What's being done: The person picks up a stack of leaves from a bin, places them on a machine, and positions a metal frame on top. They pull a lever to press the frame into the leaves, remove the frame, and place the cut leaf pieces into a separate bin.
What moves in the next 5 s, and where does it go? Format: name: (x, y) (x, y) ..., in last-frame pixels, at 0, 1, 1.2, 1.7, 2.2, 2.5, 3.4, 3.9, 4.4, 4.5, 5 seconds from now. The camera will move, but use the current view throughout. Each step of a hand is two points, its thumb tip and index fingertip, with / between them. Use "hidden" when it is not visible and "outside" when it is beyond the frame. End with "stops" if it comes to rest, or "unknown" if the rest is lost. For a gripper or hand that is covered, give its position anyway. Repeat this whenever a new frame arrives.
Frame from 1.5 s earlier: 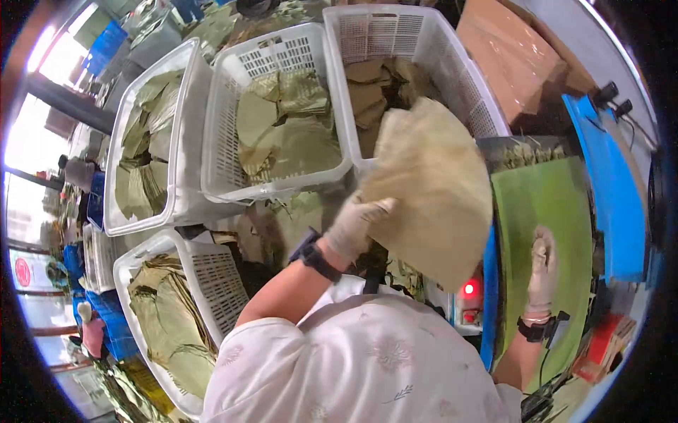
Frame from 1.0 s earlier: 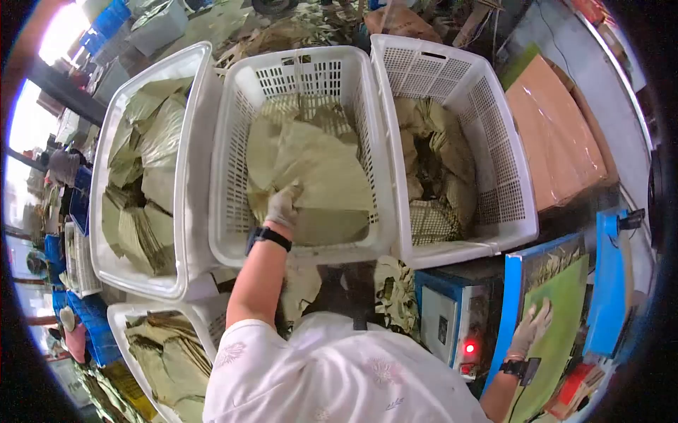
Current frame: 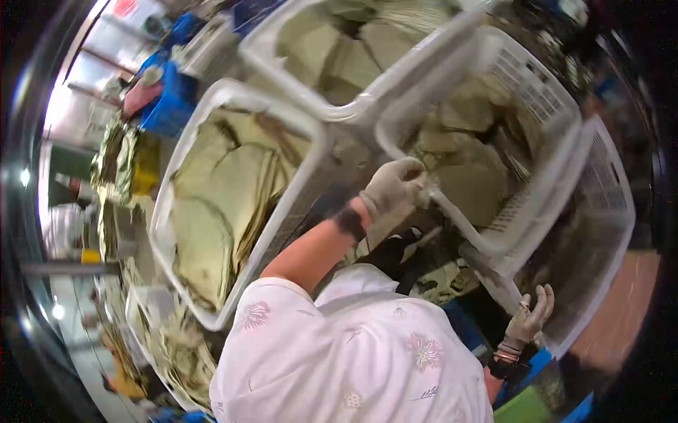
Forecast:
stack of dried lotus leaves: (201, 243) (197, 246) (198, 244) (179, 243) (202, 248) (209, 239) (174, 156) (283, 126) (521, 275) (517, 330) outside
left hand: (424, 181)/(423, 171) (197, 267)/(191, 282) (198, 271)/(192, 285) (184, 255)/(166, 267) (202, 276)/(198, 285) (207, 265)/(209, 269) (186, 205)/(182, 183) (253, 203)/(263, 198) (330, 222)/(362, 222) (349, 266)/(401, 263) (459, 416)/(499, 387)
right hand: (531, 300)/(542, 289) (404, 223)/(407, 205) (403, 222)/(406, 208) (409, 224)/(411, 205) (401, 229)/(402, 212) (392, 232)/(395, 220) (230, 157)/(228, 135) (403, 209)/(398, 178) (483, 379)/(476, 377) (486, 394)/(478, 392) outside

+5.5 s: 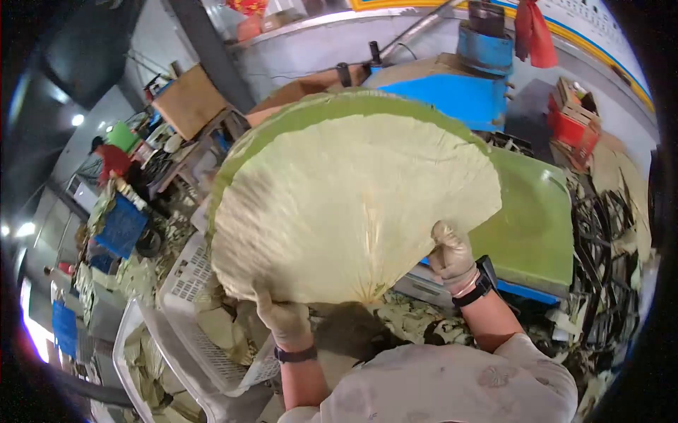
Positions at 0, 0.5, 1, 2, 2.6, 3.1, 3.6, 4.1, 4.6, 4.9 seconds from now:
stack of dried lotus leaves: (355, 196) (407, 217) (451, 226) (470, 204) (466, 208) (468, 207) (471, 209) (462, 212) stops
black fan-shaped metal cutting frame: hidden hidden hidden (621, 292) (613, 258) (596, 224) (483, 185) (473, 191) stops
left hand: (256, 280)/(269, 263) (317, 245)/(328, 239) (385, 225)/(391, 216) (490, 242)/(485, 231) (489, 238)/(488, 225) (490, 242)/(487, 226) (489, 243)/(483, 229) (489, 241)/(485, 224) (488, 238)/(485, 227) (485, 242)/(481, 228)
right hand: (443, 226)/(432, 224) (473, 241)/(469, 239) (520, 240)/(516, 238) (572, 242)/(578, 240) (603, 288)/(607, 291) (597, 275)/(601, 267) (509, 222)/(512, 211) (494, 224)/(494, 212) (493, 225)/(496, 218) (493, 225)/(495, 219)

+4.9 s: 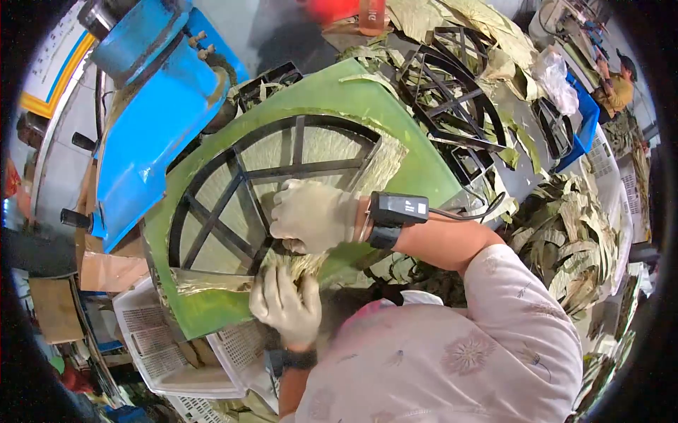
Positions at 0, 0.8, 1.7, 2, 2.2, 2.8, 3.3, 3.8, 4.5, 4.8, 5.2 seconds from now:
stack of dried lotus leaves: (270, 201) (341, 153) stops
black fan-shaped metal cutting frame: (265, 185) (278, 185) (303, 161) (334, 149) (334, 149) (334, 149) (334, 149) (334, 149) (334, 149) (334, 149) (274, 180)
blue press swing arm: (154, 137) (161, 154) (170, 199) (187, 198) (221, 187) (239, 184) (235, 189) (203, 195) (154, 134) stops
bunch of leaf trimmings: hidden hidden hidden hidden hidden hidden hidden hidden (232, 266) (216, 182) (583, 149)
left hand: (302, 278)/(283, 270) (69, 203)/(68, 208) (137, 294)/(114, 314) (135, 348)/(111, 332) (101, 321)/(107, 303) (149, 314)/(136, 321) (152, 315)/(133, 313) (88, 282)/(81, 280) (198, 303)/(199, 289) (191, 284)/(176, 264) (304, 249)/(296, 230)
right hand: (296, 245)/(293, 232) (291, 241)/(290, 230) (281, 248)/(271, 228) (228, 335)/(204, 288) (216, 310)/(225, 308) (328, 210)/(294, 219) (323, 232)/(296, 230) (330, 262)/(304, 234) (301, 247)/(270, 223) (330, 202)/(313, 168) (629, 197)/(642, 190)

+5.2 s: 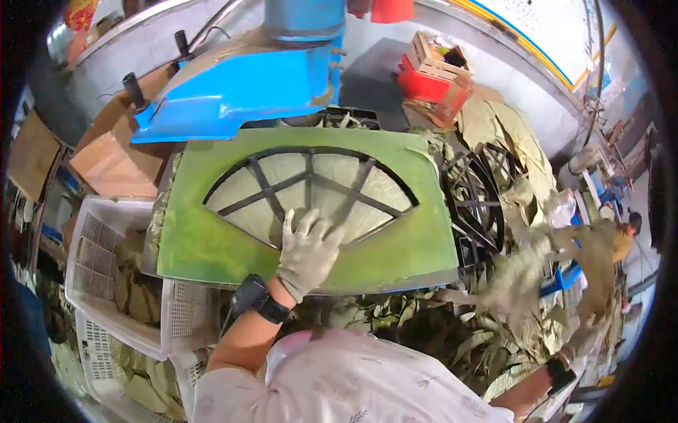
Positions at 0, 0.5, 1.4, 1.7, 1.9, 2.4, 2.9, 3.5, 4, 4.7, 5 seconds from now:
stack of dried lotus leaves: (312, 196) (312, 196) (312, 196) (324, 228) (330, 228) (324, 225) (306, 233) (272, 222) (250, 258) (140, 349) (146, 395)
black fan-shaped metal cutting frame: (310, 194) (306, 220) (362, 219) (494, 233) (521, 258) (514, 244) (514, 244) (514, 244) (514, 244) hidden hidden
left hand: (336, 249)/(340, 230) (337, 284)/(326, 259) (360, 307)/(343, 267) (350, 285)/(334, 251) (355, 284)/(337, 250) (351, 282)/(334, 248) (324, 288)/(328, 270) (220, 285)/(227, 282) (228, 297)/(223, 284) (154, 388)/(146, 384) (155, 415)/(150, 415)
right hand: (591, 312)/(604, 308) (407, 248)/(404, 227) (416, 270)/(412, 258) (496, 275)/(499, 267) (515, 279)/(517, 272) (473, 207)/(477, 197) (373, 224)/(381, 211) (307, 181)/(320, 164) (246, 210)/(265, 198) (279, 234)/(278, 219) (236, 257)/(237, 237)

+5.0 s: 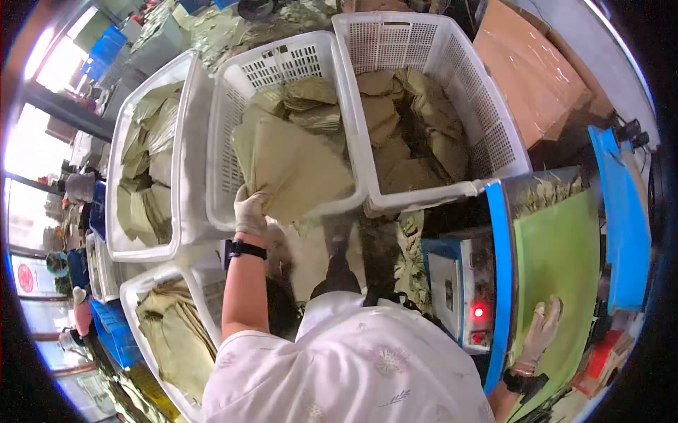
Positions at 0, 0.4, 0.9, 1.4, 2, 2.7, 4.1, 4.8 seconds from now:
stack of dried lotus leaves: (291, 167) (307, 136) (313, 142) (313, 142) (313, 142) hidden hidden hidden
stack of ragged dried lotus leaves: (185, 349) (185, 349) (185, 349) (204, 352) (199, 350) (134, 285) (444, 44) (511, 271)
left hand: (268, 187)/(260, 176) (282, 131)/(280, 123) (273, 202)/(271, 197) (215, 352)/(205, 357) (207, 373)/(200, 367) (138, 350)/(134, 345) (307, 174)/(315, 138) (454, 225)/(459, 220)
right hand: (541, 307)/(550, 297) (535, 285)/(552, 276) (413, 192)/(422, 170) (376, 206)/(382, 172) (384, 199)/(388, 164) (177, 323)/(163, 307) (552, 196)/(533, 152) (517, 344)/(522, 331)

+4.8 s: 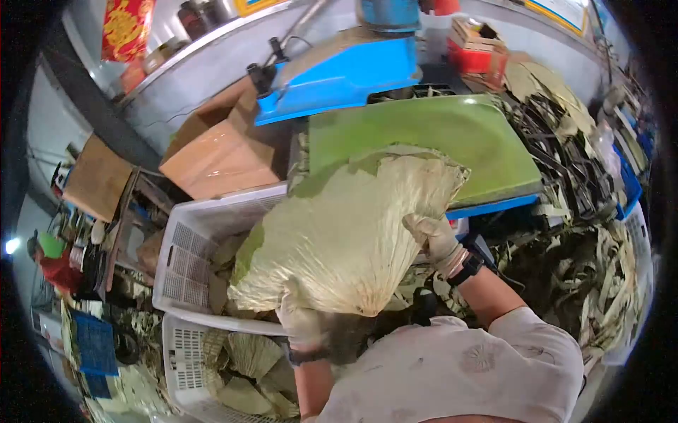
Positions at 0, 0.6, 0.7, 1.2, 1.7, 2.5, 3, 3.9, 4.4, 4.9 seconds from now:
black fan-shaped metal cutting frame: (567, 164) (567, 164) (567, 164) (567, 164) (581, 163) (493, 109) (424, 130) (445, 128) (441, 126) (501, 97)
blue press swing arm: (339, 76) (339, 76) (339, 76) (339, 76) (339, 76) (339, 76) (339, 76) (339, 76) (343, 95) (386, 126)
stack of ragged dried lotus leaves: (350, 233) (440, 147) (437, 149) (447, 144) (448, 146) (430, 149) (412, 156) (433, 160) stops
left hand: (302, 289)/(301, 282) (401, 174)/(403, 160) (399, 172)/(398, 160) (484, 179)/(475, 164) (479, 177)/(471, 167) (479, 177)/(469, 167) (478, 180)/(468, 166) (252, 63)/(242, 59) (267, 70)/(254, 77) (349, 90)/(332, 74)
right hand: (414, 219)/(407, 212) (492, 141)/(488, 140) (487, 143)/(485, 140) (494, 139)/(494, 134) (565, 167)/(572, 173) (531, 149)/(530, 140) (463, 152)/(461, 145) (462, 163)/(459, 156) (461, 159)/(459, 152) (483, 107)/(465, 98)

